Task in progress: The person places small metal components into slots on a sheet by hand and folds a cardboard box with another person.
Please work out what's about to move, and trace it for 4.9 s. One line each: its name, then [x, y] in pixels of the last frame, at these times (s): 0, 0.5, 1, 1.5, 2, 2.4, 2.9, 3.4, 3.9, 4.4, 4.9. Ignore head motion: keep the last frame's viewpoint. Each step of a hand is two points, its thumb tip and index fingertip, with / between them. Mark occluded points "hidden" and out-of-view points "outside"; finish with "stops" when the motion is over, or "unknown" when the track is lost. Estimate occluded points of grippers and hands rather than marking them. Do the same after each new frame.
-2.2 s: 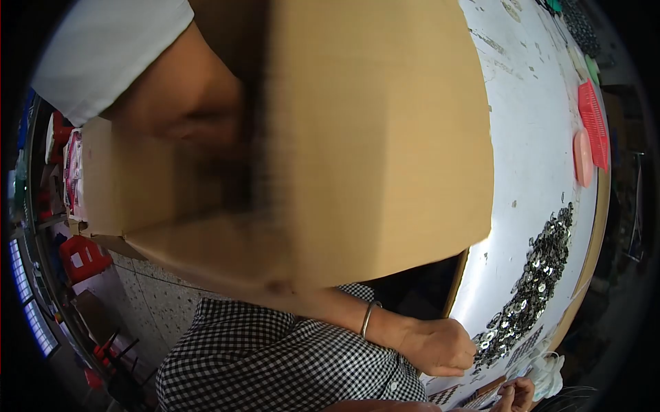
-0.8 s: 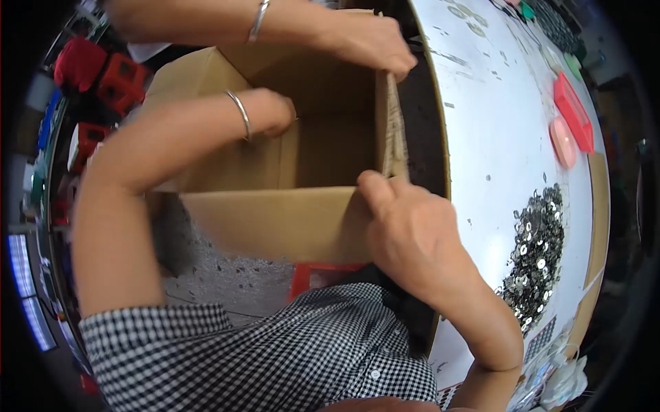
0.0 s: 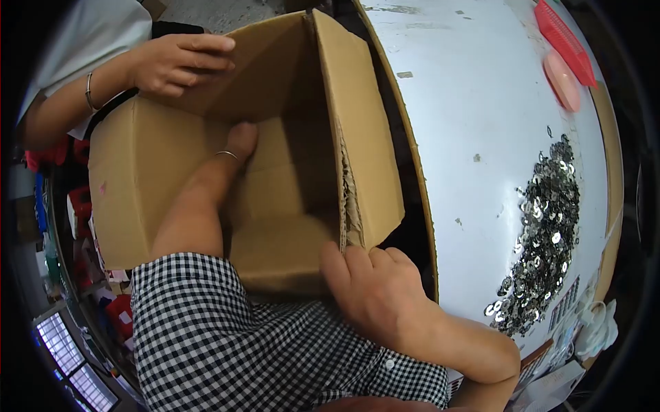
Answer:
brown cardboard box: [263, 160] [257, 161] [256, 165] [243, 214] [309, 235] stops
sheet with dark round slots: [565, 304] [565, 304] [565, 304] [565, 304] [565, 304] [565, 304] [460, 367] [462, 366] [464, 370] [464, 372] [465, 375]
small metal disc: hidden hidden hidden hidden [548, 367] [486, 389] [491, 372] stops
left hand: [250, 135]/[250, 137] [250, 135]/[247, 139] [250, 134]/[246, 135] [96, 273]/[95, 264] [348, 308]/[351, 307] [449, 388]/[458, 392] [444, 400]/[458, 395] [440, 394]/[458, 392] [439, 393]/[458, 390] [438, 398]/[464, 386] [438, 399]/[464, 386]
right hand: [343, 279]/[334, 251] [344, 274]/[336, 254] [337, 269]/[332, 252] [355, 298]/[332, 270] [541, 383]/[547, 376] [489, 390]/[491, 386] [491, 376]/[494, 373] [494, 379]/[498, 376] [490, 379]/[494, 375] stops

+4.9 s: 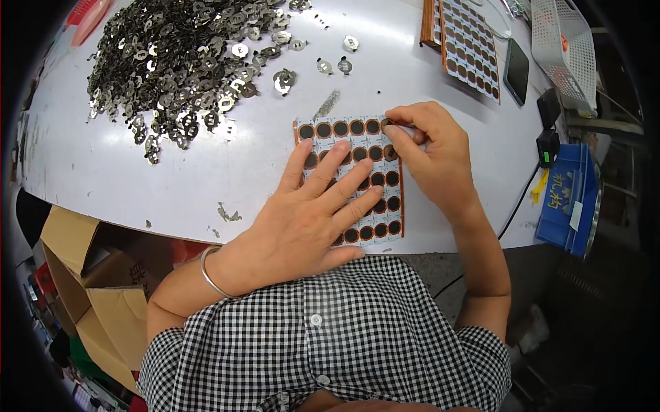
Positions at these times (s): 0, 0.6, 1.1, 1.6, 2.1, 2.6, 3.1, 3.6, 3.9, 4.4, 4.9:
small metal disc: [351, 43] [351, 43] [379, 51] [375, 127] stops
small metal disc: [344, 66] [344, 66] [344, 66] [344, 66] [344, 66] [344, 66] [353, 67] [349, 68] [359, 66] [357, 71] [372, 74]
right hand: [393, 130]/[395, 117] [386, 93]/[388, 82] [379, 56]/[378, 55] [385, 123]/[382, 124] [376, 128]/[379, 120] [373, 134]/[375, 118] [364, 66]/[356, 55] [356, 68]/[352, 60] [367, 64]/[358, 58] [369, 71]/[358, 63] [386, 53]/[378, 51]

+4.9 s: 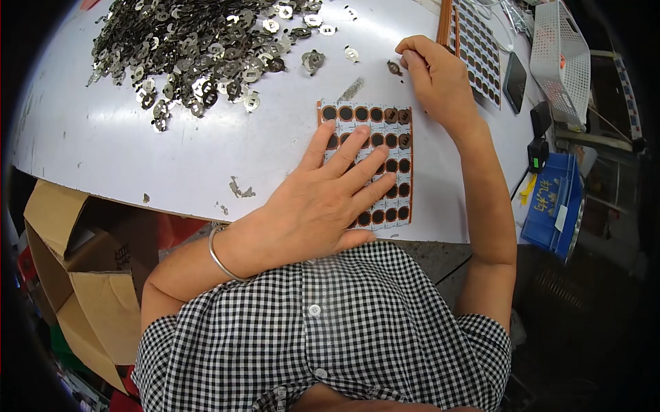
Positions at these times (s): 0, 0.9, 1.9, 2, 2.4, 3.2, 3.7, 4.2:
small metal disc: [394, 68] [392, 84] [375, 54] [386, 56] [376, 114] stops
small metal disc: [352, 54] [352, 54] [352, 54] [352, 54] [352, 54] [352, 54] [347, 54] [362, 111]
right hand: [410, 51]/[401, 48] [404, 93]/[397, 91] [386, 57]/[377, 50] [393, 57]/[384, 53] [386, 110]/[380, 107] [377, 123]/[380, 109] [356, 57]/[348, 43] [374, 107]/[368, 100]

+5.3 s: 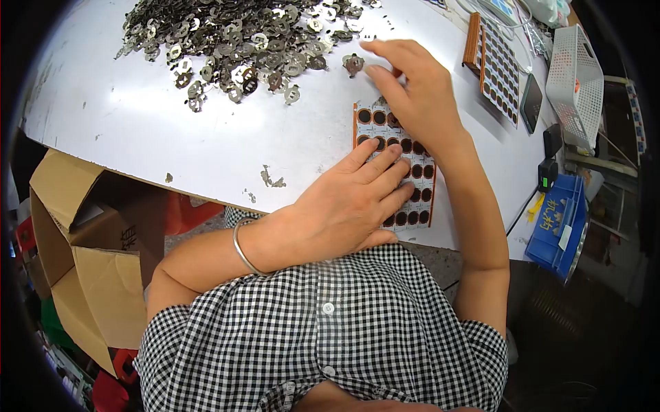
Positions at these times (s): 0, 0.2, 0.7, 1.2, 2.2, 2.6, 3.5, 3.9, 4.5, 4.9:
small metal disc: hidden [356, 61] [407, 59] [427, 62] [425, 81] [428, 122] [384, 122] stops
left hand: [390, 239]/[407, 187] [389, 238]/[407, 187] [390, 239]/[408, 187] [392, 239]/[409, 186] [385, 131]/[389, 89] [374, 230]/[396, 184] [387, 240]/[400, 186] [388, 240]/[399, 186] unknown
right hand: [372, 75]/[368, 58] [366, 66]/[359, 51] [439, 72]/[433, 64] [425, 72]/[421, 66] [431, 78]/[422, 74] [431, 119]/[426, 110] [391, 119]/[394, 114] [386, 131]/[390, 118] [373, 63]/[373, 53] [380, 66]/[378, 53]

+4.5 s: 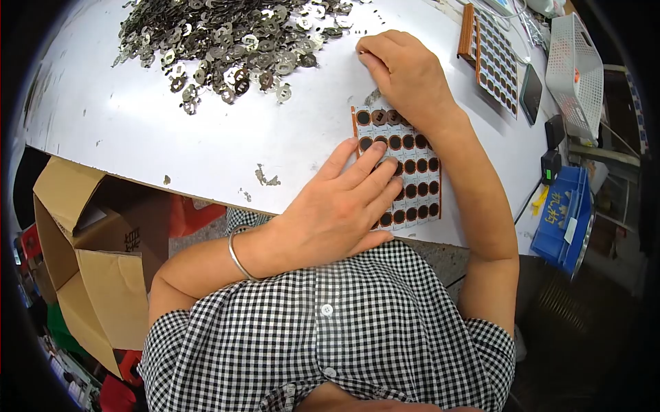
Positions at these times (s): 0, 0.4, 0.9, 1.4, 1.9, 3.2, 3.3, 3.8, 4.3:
small metal disc: [361, 51] [369, 53] [372, 47] [362, 119] stops
small metal disc: [407, 64] [407, 64] [407, 64] [407, 64] [407, 64] [410, 77] [410, 78] [414, 75] [414, 74]
right hand: [364, 58]/[363, 48] [371, 60]/[368, 47] [375, 50]/[376, 45] [375, 113]/[365, 109] [366, 117]/[369, 107] [417, 79]/[417, 71] [420, 79]/[415, 70] [418, 78]/[417, 67] [417, 82]/[413, 73]

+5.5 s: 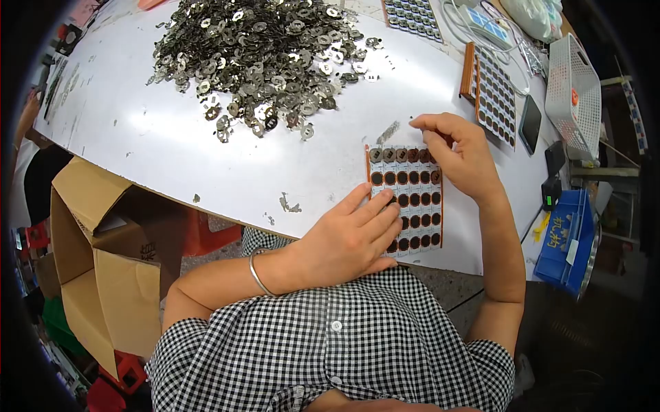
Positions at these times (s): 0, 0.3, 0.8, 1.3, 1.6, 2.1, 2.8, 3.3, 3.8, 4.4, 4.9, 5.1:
small metal disc: [415, 125] [418, 155] [382, 175] [377, 178] stops
small metal disc: hidden [390, 65] [390, 65] [390, 65] [393, 68] [399, 73] [406, 80] [432, 118] [389, 173] stops
right hand: [430, 137]/[420, 125] [424, 152]/[415, 142] [385, 172]/[381, 170] [382, 176]/[381, 169] [384, 178]/[387, 168] [381, 185]/[384, 173] [413, 78]/[409, 74] [434, 124]/[431, 116] [394, 170]/[391, 166] [393, 173]/[393, 167] [387, 184]/[392, 173] [395, 174]/[394, 162]

